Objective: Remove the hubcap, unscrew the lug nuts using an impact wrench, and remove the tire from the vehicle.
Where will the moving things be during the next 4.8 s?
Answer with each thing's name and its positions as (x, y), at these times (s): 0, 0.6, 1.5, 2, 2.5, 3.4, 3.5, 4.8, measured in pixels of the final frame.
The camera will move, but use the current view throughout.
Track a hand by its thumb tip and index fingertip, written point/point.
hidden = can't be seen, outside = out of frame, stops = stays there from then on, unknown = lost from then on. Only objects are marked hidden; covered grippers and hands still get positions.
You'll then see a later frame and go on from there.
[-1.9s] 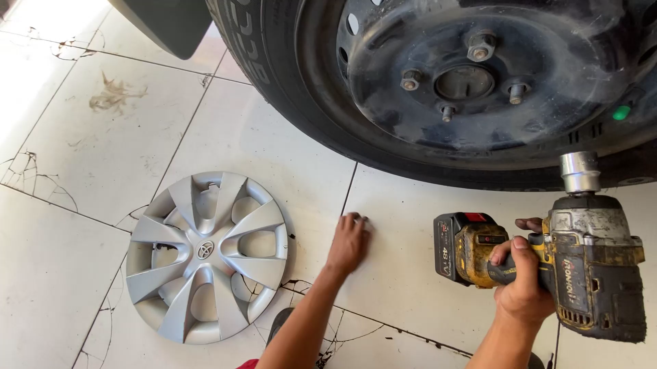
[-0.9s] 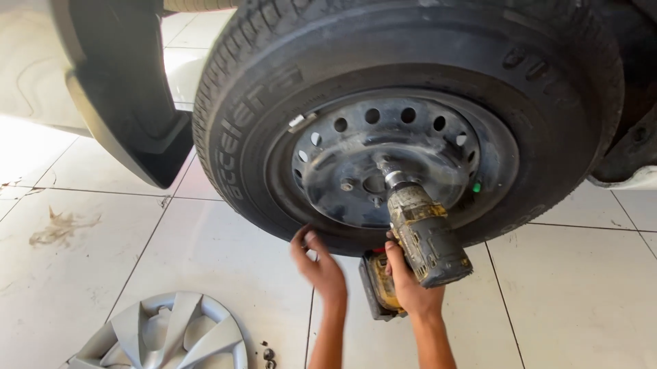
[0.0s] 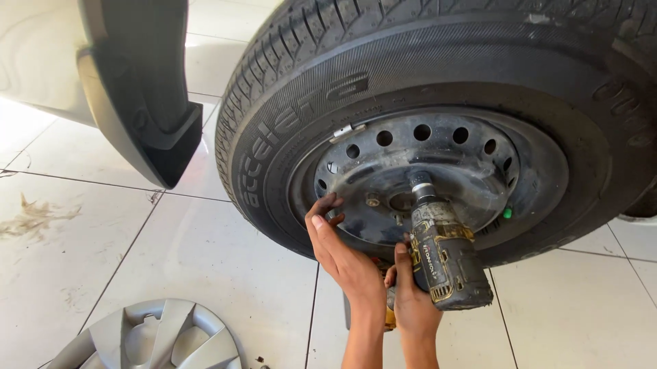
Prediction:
cordless impact wrench: (443, 253) (440, 254) (455, 258) (456, 282) (468, 312) (436, 305) (429, 299) (382, 264)
lug nut: hidden hidden hidden hidden hidden (319, 266) (300, 285) (272, 332)
left hand: (314, 221)/(338, 196) (312, 229)/(337, 203) (391, 184)/(414, 192) (417, 192)/(430, 199) (392, 236)/(404, 243) (328, 259)/(321, 257) (306, 282)/(299, 277) (309, 270)/(305, 258)
right hand: (400, 247)/(405, 242) (409, 252)/(427, 245) (421, 261)/(489, 231) (422, 283)/(481, 253) (442, 330)/(457, 294) (408, 318)/(450, 270) (402, 313)/(446, 266) (361, 271)/(420, 245)

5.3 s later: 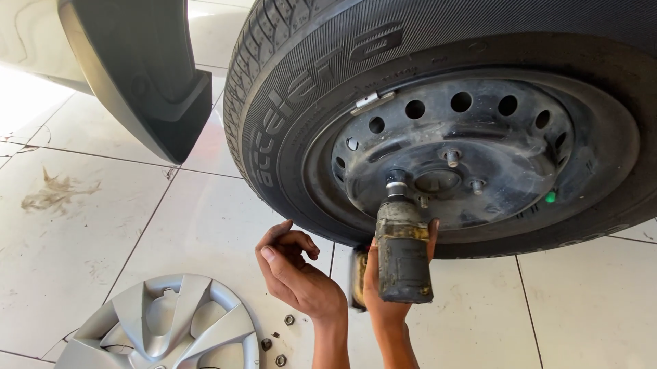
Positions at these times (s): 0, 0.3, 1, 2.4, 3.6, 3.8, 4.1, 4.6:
cordless impact wrench: (401, 249) (411, 249) (414, 255) (421, 259) (409, 260) (411, 260) (415, 259) (425, 289)
left hand: (262, 253)/(289, 224) (254, 253)/(283, 223) (243, 257)/(271, 224) (336, 209)/(363, 206) (383, 179)/(402, 190) (385, 180)/(402, 191) (383, 180)/(400, 189) (388, 204)/(405, 194)
right hand: (373, 241)/(436, 224) (372, 244)/(445, 224) (382, 250)/(457, 230) (385, 262)/(460, 232) (385, 264)/(445, 237) (383, 264)/(436, 234) (381, 263)/(451, 229) (396, 289)/(467, 257)

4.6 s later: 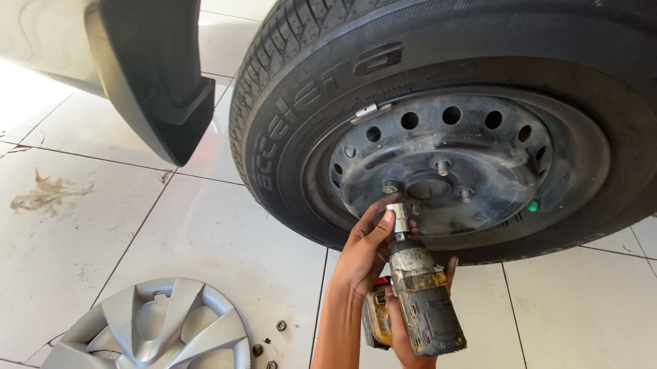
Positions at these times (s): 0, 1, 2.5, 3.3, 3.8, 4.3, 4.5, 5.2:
cordless impact wrench: (420, 292) (488, 318) (466, 320) (414, 259) (431, 247) (411, 244) (415, 240) (418, 240)
left hand: (388, 210)/(403, 202) (447, 213)/(436, 236) (415, 210)/(424, 240) (387, 190)/(402, 202) (396, 178)/(407, 196) (363, 195)/(373, 222) (350, 192)/(367, 218) (378, 178)/(390, 204)
right hand: (392, 293)/(459, 262) (440, 319)/(450, 286) (405, 326)/(399, 334) (388, 268)/(392, 261) (396, 253)/(397, 252) (381, 241)/(386, 238) (379, 237)/(377, 231) (378, 246)/(373, 247)

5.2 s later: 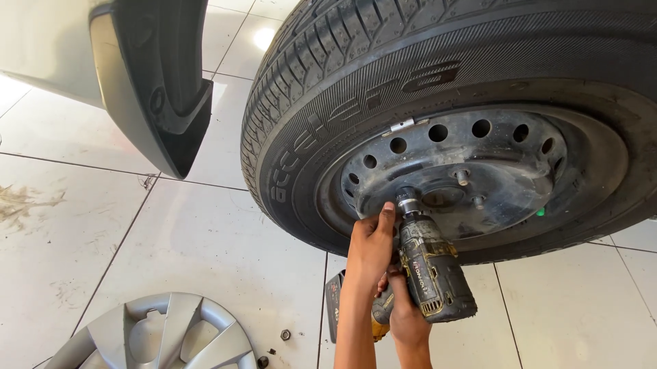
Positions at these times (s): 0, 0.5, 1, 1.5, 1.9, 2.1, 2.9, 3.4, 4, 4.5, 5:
cordless impact wrench: (430, 269) (429, 263) (418, 266) (431, 268) (431, 277) (424, 279) (424, 289) (414, 289) (448, 287) (440, 282) (439, 305)
left hand: (389, 203)/(400, 229) (384, 204)/(397, 231) (366, 206)/(384, 226) (365, 210)/(384, 227) (394, 202)/(404, 230) (395, 198)/(409, 211) (401, 210)/(404, 209) (404, 198)/(414, 209) (391, 223)/(412, 227) (415, 206)/(424, 214) (422, 221)/(433, 225)
right hand: (387, 275)/(382, 275) (392, 266)/(388, 262) (391, 270)/(395, 260) (395, 271)/(397, 262) (395, 281)/(396, 275) (395, 287)/(395, 279) (396, 297)/(398, 287) (391, 303)/(391, 287) (444, 267)/(446, 256) (416, 287)/(415, 287) (409, 301)/(405, 300)

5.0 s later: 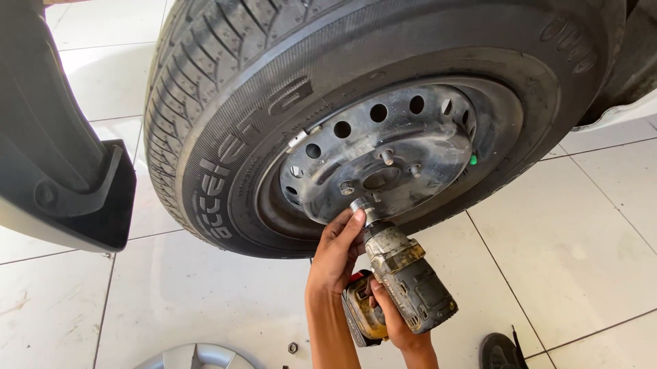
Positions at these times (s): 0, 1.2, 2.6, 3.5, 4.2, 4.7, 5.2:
cordless impact wrench: (403, 277) (397, 261) (423, 279) (385, 254) (389, 246) stops
left hand: (360, 212)/(373, 210) (355, 205)/(367, 211) (363, 208)/(384, 198) (330, 197)/(349, 201) (315, 198)/(351, 218) stops
right hand: (376, 283)/(373, 283) (358, 272)/(363, 262) (381, 285)/(383, 280) (356, 270)/(358, 260) (355, 258)/(354, 251) (360, 264)/(362, 256) (359, 262)/(358, 257)

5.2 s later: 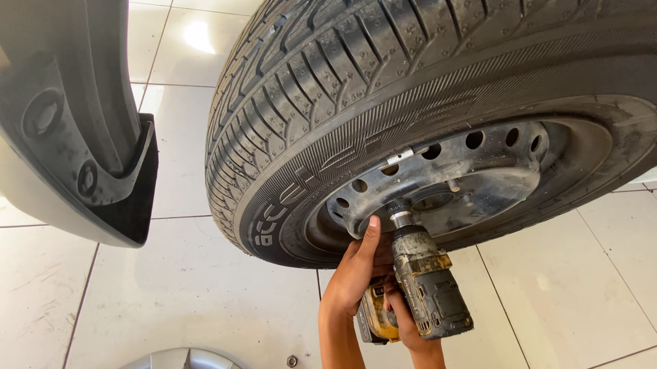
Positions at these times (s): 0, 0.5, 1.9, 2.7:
left hand: (371, 218)/(397, 239) (372, 216)/(401, 245) (376, 211)/(396, 217) (380, 212)/(403, 214)
right hand: (390, 289)/(388, 282) (390, 281)/(388, 272) (385, 295)/(385, 281) (412, 290)/(418, 268)

